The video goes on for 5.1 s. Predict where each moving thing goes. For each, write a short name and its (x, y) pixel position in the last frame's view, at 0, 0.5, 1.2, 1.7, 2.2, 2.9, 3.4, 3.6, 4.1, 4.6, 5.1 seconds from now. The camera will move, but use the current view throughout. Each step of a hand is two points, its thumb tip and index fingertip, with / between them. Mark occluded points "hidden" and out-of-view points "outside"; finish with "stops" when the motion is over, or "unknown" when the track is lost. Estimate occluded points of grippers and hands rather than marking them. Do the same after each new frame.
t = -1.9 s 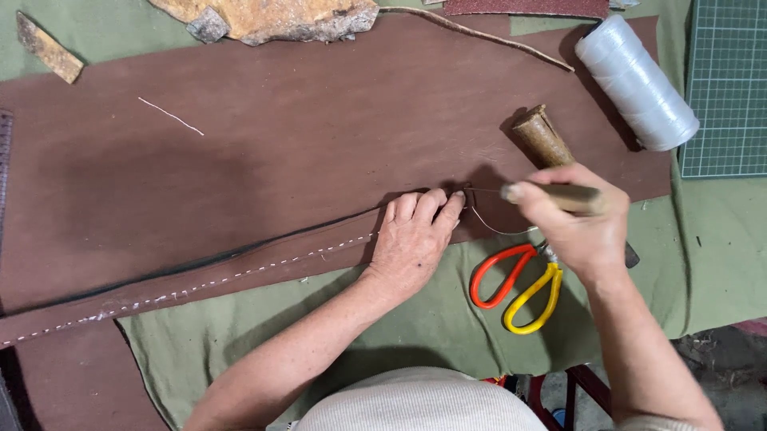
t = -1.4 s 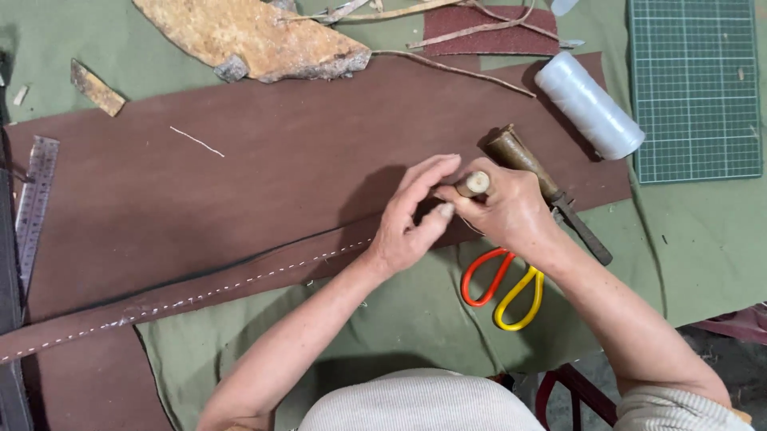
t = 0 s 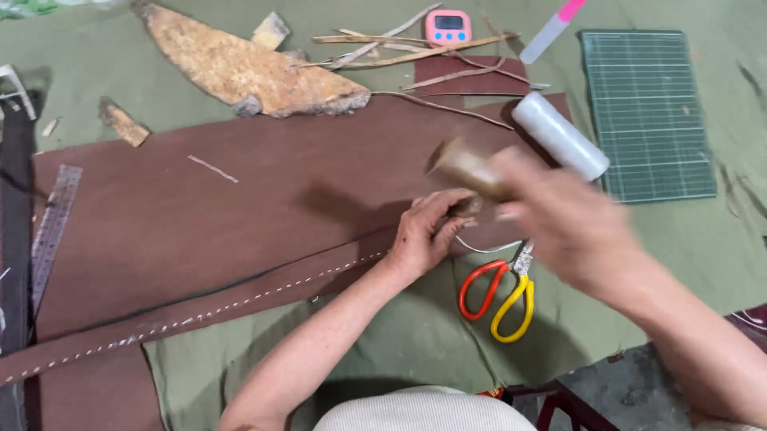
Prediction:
wooden-handled awl: (465, 207) (468, 205) (471, 204) (467, 211) (468, 207) (480, 217) (490, 224) (487, 223) (488, 236) (488, 209) (486, 208)
metal file with thick wooden handle: (497, 182) (511, 189) (516, 196) stops
brown leather strap with white stitching: (246, 296) (246, 296) (240, 298) (237, 301) (239, 299) (236, 300) (235, 304) (235, 300) (233, 305) (232, 303) (238, 298)
left hand: (461, 216)/(461, 202) (474, 219)/(472, 191) (438, 244)/(440, 216) (437, 243)/(438, 216) (437, 241)/(437, 215) (426, 252)/(437, 215) (428, 250)/(437, 216) (437, 245)/(438, 217) (440, 247)/(438, 219) (442, 244)/(436, 219) (437, 227)/(433, 226)
right hand: (522, 218)/(517, 168) (506, 196)/(517, 162) (452, 206)/(479, 191) (463, 221)/(472, 197) (456, 219)/(467, 196) (465, 228)/(492, 215) (500, 239)/(501, 222) (491, 236)/(494, 225) (490, 230)/(504, 241) (481, 210)/(496, 203) (480, 214)/(482, 192)

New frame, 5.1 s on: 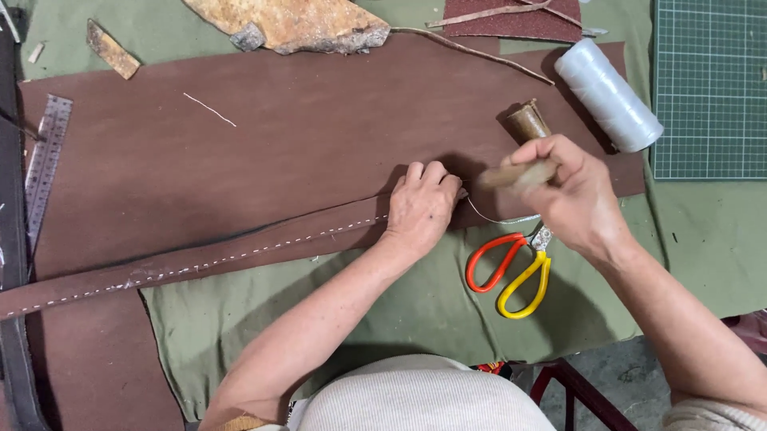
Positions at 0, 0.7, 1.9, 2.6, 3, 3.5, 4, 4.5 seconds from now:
wooden-handled awl: (513, 176) (529, 170) (533, 211) (521, 227) (517, 222) (489, 230) (552, 203) (534, 168)
right hand: (505, 182)/(511, 157) (501, 174)/(504, 159) (504, 219)/(525, 204) (493, 234)/(502, 228) (509, 228)/(516, 208) (479, 253)/(475, 258) (552, 219)/(564, 218) (498, 194)/(489, 185)

